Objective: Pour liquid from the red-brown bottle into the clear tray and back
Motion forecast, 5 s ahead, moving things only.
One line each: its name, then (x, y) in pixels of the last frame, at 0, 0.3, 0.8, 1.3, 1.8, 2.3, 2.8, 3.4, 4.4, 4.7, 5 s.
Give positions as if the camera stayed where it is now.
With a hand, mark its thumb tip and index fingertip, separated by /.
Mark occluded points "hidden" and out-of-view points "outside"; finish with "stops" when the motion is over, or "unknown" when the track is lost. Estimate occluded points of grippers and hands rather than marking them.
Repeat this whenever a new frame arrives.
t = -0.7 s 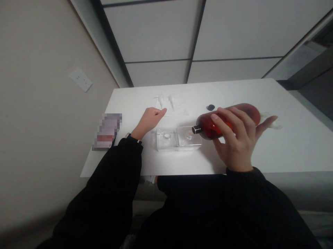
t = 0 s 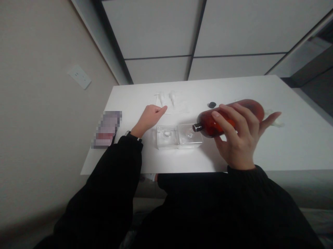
red-brown bottle: (229, 119) (229, 119) (230, 118) (230, 118) (231, 117) (232, 117) (232, 116) (233, 117) stops

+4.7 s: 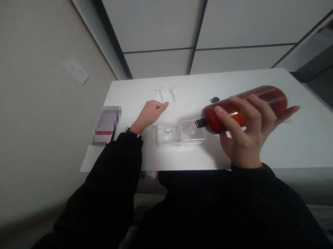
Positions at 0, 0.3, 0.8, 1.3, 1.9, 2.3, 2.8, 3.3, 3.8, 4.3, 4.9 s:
red-brown bottle: (241, 110) (242, 110) (242, 109) (243, 108) (245, 106) (244, 105) (244, 103) (244, 102) (246, 101) (243, 103) (240, 103)
left hand: (167, 103)/(155, 110) (168, 104)/(155, 111) (168, 104)/(155, 110) (168, 104)/(155, 110) (169, 104)/(156, 111) (169, 104)/(156, 111) (169, 104)/(156, 111) (169, 104)/(156, 111) (171, 118)/(175, 119) (183, 147)/(183, 134) (157, 110)/(157, 111)
right hand: (222, 119)/(213, 109) (222, 119)/(212, 109) (223, 119)/(212, 110) (225, 120)/(210, 111) (219, 119)/(208, 111) (216, 117)/(206, 111) (212, 119)/(204, 113) (212, 117)/(204, 113) (212, 116)/(205, 110) (212, 116)/(205, 110) (214, 114)/(204, 109)

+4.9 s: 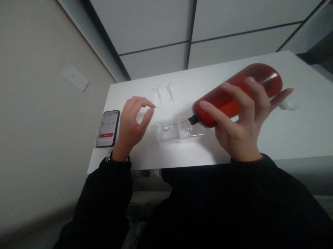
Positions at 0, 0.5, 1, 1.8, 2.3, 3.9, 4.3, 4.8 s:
red-brown bottle: (235, 95) (233, 99) (219, 108) (238, 107) (234, 110) (227, 108) stops
left hand: (152, 110)/(153, 111) (148, 108)/(139, 121) (146, 107)/(138, 119) (146, 108)/(137, 119) stops
right hand: (210, 109)/(198, 105) (213, 112)/(201, 104) (205, 120)/(222, 93) (224, 109)/(256, 87) (221, 111)/(250, 95) (323, 116)/outside (195, 164)/(197, 167) (167, 150)/(164, 149)

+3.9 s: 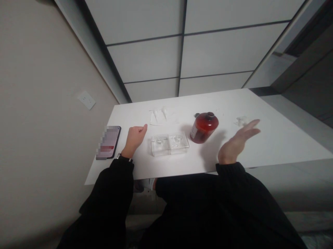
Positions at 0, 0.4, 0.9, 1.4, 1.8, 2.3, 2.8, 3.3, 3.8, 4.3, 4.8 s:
white pump head: (155, 113) (155, 113) (155, 113) (155, 113) (155, 113) (155, 113) (155, 113) (154, 113) (145, 102) (154, 129) (156, 132)
left hand: (147, 126)/(138, 134) (147, 126)/(138, 134) (147, 126)/(139, 134) (152, 130)/(145, 138) (158, 149)/(158, 138) (153, 137)/(155, 134) (153, 140)/(156, 135) (156, 112)/(153, 108) (150, 102)/(147, 96) (158, 133)/(154, 126) (161, 140)/(154, 127)
right hand: (256, 133)/(264, 115) (180, 167)/(184, 172) (161, 160)/(159, 161) (163, 156)/(164, 162) (182, 147)/(184, 140) (176, 147)/(186, 128) (176, 145)/(184, 128) (177, 149)/(170, 145) (164, 155)/(161, 150) (163, 154)/(160, 141) (165, 152)/(160, 141)

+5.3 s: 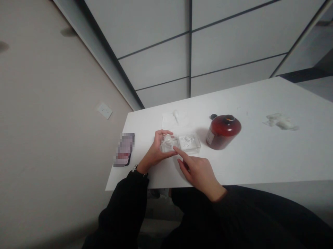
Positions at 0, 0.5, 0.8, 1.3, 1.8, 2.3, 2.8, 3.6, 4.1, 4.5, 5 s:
left hand: (179, 153)/(172, 136) (178, 152)/(173, 137) (179, 153)/(174, 139) (172, 144)/(172, 140) (171, 144)/(170, 140) (175, 153)/(172, 138) (177, 152)/(172, 139) (173, 144)/(172, 141) (176, 150)/(172, 137) (163, 120)/(161, 114) (179, 114)/(176, 111)
right hand: (180, 160)/(173, 148) (180, 160)/(173, 148) (180, 159)/(173, 148) (181, 159)/(174, 148) (183, 158)/(175, 147) (189, 156)/(182, 144) (188, 154)/(182, 145) (188, 154)/(181, 146) (187, 154)/(181, 146) (191, 153)/(186, 150) (195, 146)/(195, 135)

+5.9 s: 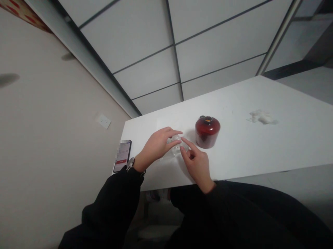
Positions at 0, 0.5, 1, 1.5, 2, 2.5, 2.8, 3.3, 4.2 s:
left hand: (180, 142)/(182, 134) (184, 148)/(191, 120) (176, 146)/(181, 121) (172, 141)/(174, 116) (182, 146)/(184, 128) (181, 144)/(180, 138) (180, 144)/(176, 140) (179, 155)/(175, 136) (168, 154)/(163, 122)
right hand: (181, 147)/(180, 139) (182, 147)/(180, 139) (182, 147)/(180, 139) (182, 148)/(181, 140) (183, 147)/(181, 140) (183, 147)/(180, 140) (182, 146)/(180, 140) (182, 145)/(180, 140) (218, 127)/(210, 125)

